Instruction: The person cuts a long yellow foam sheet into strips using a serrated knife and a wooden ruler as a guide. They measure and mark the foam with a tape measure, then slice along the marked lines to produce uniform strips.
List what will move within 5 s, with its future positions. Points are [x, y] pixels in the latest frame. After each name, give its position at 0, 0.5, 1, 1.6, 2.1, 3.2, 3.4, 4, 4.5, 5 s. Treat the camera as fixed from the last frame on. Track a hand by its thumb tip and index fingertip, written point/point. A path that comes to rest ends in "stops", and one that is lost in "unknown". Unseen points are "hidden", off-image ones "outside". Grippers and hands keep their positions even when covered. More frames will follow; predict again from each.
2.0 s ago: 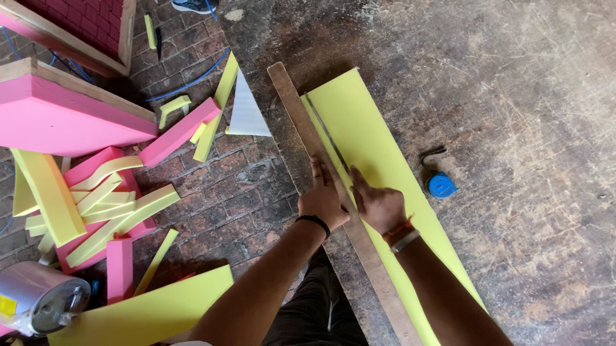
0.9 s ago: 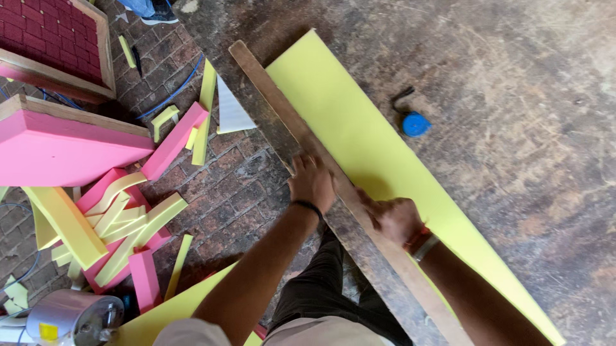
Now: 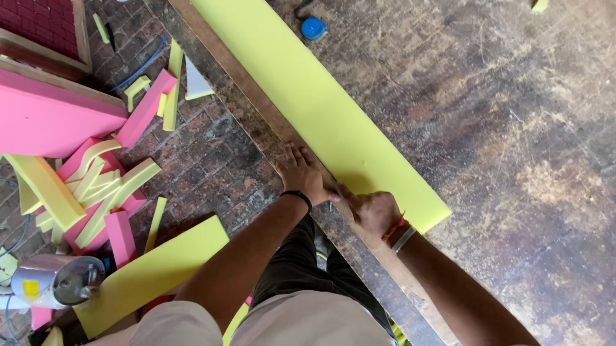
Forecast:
long serrated knife: [333, 179] [409, 273] [334, 173] [231, 37] [211, 21] [333, 177] [381, 235] [477, 331] [446, 197] [362, 119]
long wooden ruler: [313, 163] [312, 169] [305, 157] [264, 104] [255, 87] [290, 136] [288, 140] [293, 145] [338, 113] [339, 113]
left hand: [335, 201]/[303, 147] [332, 199]/[297, 146] [328, 183]/[301, 143] [254, 88]/[216, 51] [257, 88]/[235, 66] [318, 176]/[292, 154] [315, 173]/[293, 167] [316, 145]/[285, 128] [331, 131]/[331, 118] [303, 94]/[291, 83]
right hand: [352, 197]/[343, 180] [435, 304]/[424, 288] outside/[468, 331] [266, 88]/[260, 63] [228, 45]/[216, 21] [353, 196]/[336, 176] [397, 255]/[385, 236] outside [413, 260]/[437, 244] [363, 168]/[362, 167]

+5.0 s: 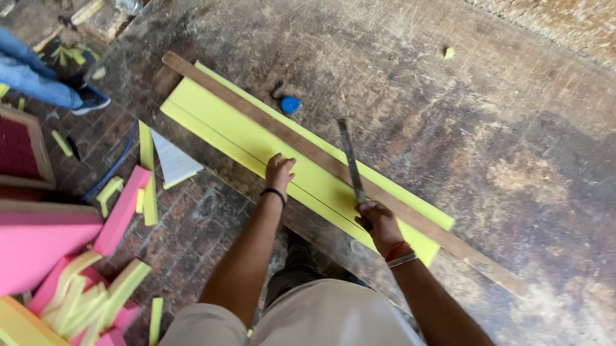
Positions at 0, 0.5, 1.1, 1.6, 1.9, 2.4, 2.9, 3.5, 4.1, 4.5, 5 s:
long serrated knife: [351, 165] [414, 121] [374, 194] [327, 203] [268, 208] [249, 215] [284, 250] [323, 289] [347, 158] [335, 174] [322, 193]
long wooden ruler: [332, 165] [361, 128] stops
long yellow foam sheet: [303, 159] [303, 159] [303, 159] [303, 159] [303, 159] [303, 159] [303, 159] [303, 159] [303, 159] [335, 189] [319, 218]
straight yellow foam strip: [265, 174] [265, 174] [286, 202] [259, 233] [221, 237] [204, 231] outside outside stops
left hand: [295, 157]/[280, 151] [308, 100]/[315, 96] [271, 197]/[283, 187] [239, 223]/[251, 213] [213, 235]/[226, 228] [125, 242]/[131, 226] [153, 262]/[161, 247] [204, 249]/[211, 235] [225, 178]/[230, 165] [253, 135]/[260, 119] [239, 153]/[248, 133]
right hand: [366, 207]/[365, 205] [387, 182]/[389, 184] [347, 237]/[351, 230] [301, 248]/[308, 233] [257, 247]/[255, 235] [226, 237]/[223, 228] outside [317, 300]/[320, 295] [325, 200]/[324, 191] [327, 170]/[325, 170] [316, 196]/[322, 200]

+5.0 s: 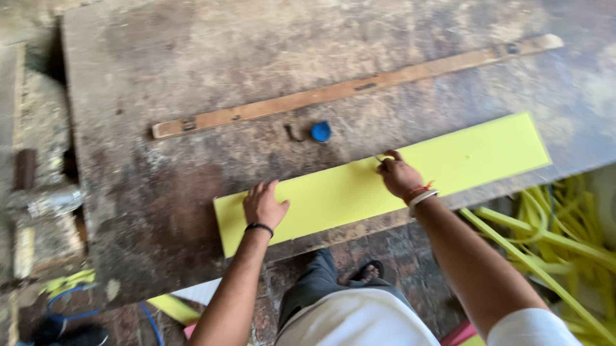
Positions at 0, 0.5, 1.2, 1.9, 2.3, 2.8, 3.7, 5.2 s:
long serrated knife: [379, 161] [389, 173] [531, 235] [486, 241] [521, 211] [502, 196] [445, 212] [431, 202]
long yellow foam sheet: [383, 185] [379, 189] [342, 184] [333, 173] stops
left hand: [288, 202]/[276, 181] [301, 223]/[283, 196] [347, 235]/[361, 200] [396, 248]/[413, 215] [502, 191]/[517, 169] [501, 188]/[520, 168] [510, 179]/[518, 151] [366, 231]/[379, 206]
right hand: [379, 167]/[382, 167] [390, 181]/[392, 184] [488, 271]/[490, 263] [458, 276]/[450, 270] [479, 240]/[475, 233] [465, 223]/[456, 221] [422, 239]/[411, 240] [376, 241]/[367, 241]

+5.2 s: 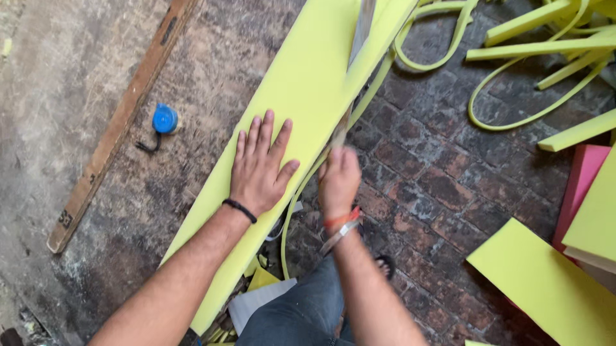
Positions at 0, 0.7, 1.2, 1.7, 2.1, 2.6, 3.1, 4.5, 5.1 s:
long serrated knife: [355, 62] [306, 153] [294, 141] [267, 225] [251, 261] [233, 306] [258, 323] outside outside
long yellow foam sheet: [284, 135] [284, 135] [284, 135] [284, 135] [284, 135] [284, 135] [284, 135] [339, 110] [298, 76]
thin curling yellow foam strip: hidden hidden hidden hidden [174, 344] [174, 344] [174, 344] hidden outside
left hand: [297, 162]/[286, 122] [303, 141]/[286, 100] [247, 249]/[240, 209] [247, 251]/[244, 213] [243, 246]/[231, 200] [262, 248]/[245, 185] [244, 253]/[258, 202] [352, 49]/[330, 7] outside
right hand: [335, 161]/[327, 170] [294, 218]/[286, 230] [282, 234]/[276, 242] [253, 290]/[250, 298] [237, 317]/[232, 327] outside outside outside outside

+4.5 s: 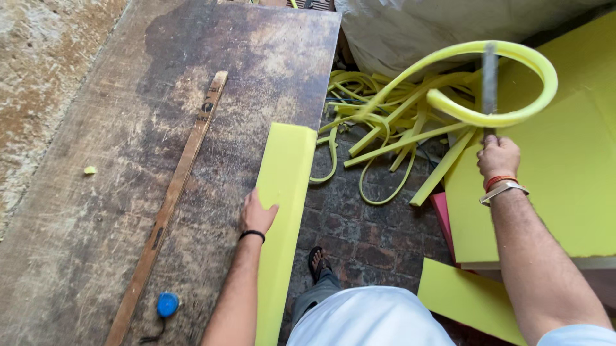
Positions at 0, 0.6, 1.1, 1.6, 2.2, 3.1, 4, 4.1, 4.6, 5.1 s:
long serrated knife: [489, 91] [400, 113] [327, 89] [281, 120] [304, 156] [354, 156] [405, 177] [411, 187] [436, 200] [432, 209]
long yellow foam sheet: [277, 231] [263, 205] [242, 223] [248, 250] [244, 259] [382, 202] stops
thin curling yellow foam strip: [510, 50] [446, 126] hidden hidden hidden hidden hidden hidden hidden hidden
left hand: [279, 205]/[257, 187] [249, 187]/[234, 190] [159, 290]/[154, 284] [233, 298]/[239, 295] [259, 299]/[262, 297] [295, 281]/[299, 284] [309, 191]/[291, 163] [305, 192]/[289, 164] [310, 193]/[300, 165] [352, 208]/[353, 191]
right hand: [488, 134]/[481, 141] [415, 126]/[414, 129] [351, 121]/[351, 127] [318, 151]/[317, 159] [335, 186]/[334, 196] [372, 193]/[367, 201] [406, 222]/[398, 227] [409, 235]/[401, 239] [424, 251]/[415, 254] [424, 258]/[414, 261]

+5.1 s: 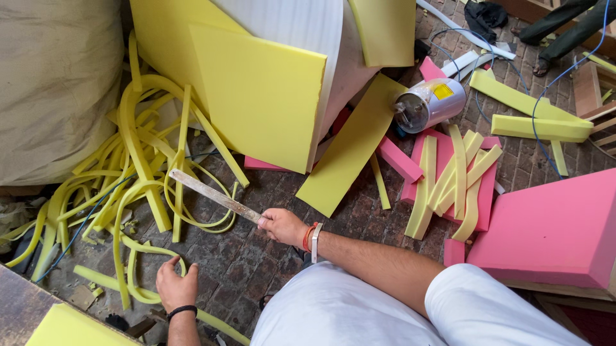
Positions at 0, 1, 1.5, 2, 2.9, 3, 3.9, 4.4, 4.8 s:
long serrated knife: [217, 196] [215, 206] [206, 215] [197, 222] [93, 273] [80, 284] [108, 321] [99, 328] [143, 339]
left hand: [195, 265]/[177, 257] [250, 235]/[253, 233] [246, 239]/[248, 239] [240, 244]/[241, 243] [72, 323]/[39, 325] [75, 324]/[41, 326] [69, 327]/[34, 333] outside outside
right hand: [259, 221]/[260, 230] [260, 229]/[261, 237] [253, 234]/[256, 242] [247, 238]/[247, 245] [146, 275]/[150, 283] [131, 284]/[135, 292] [148, 323]/[149, 329] [162, 326]/[168, 333] [195, 339]/[202, 345]

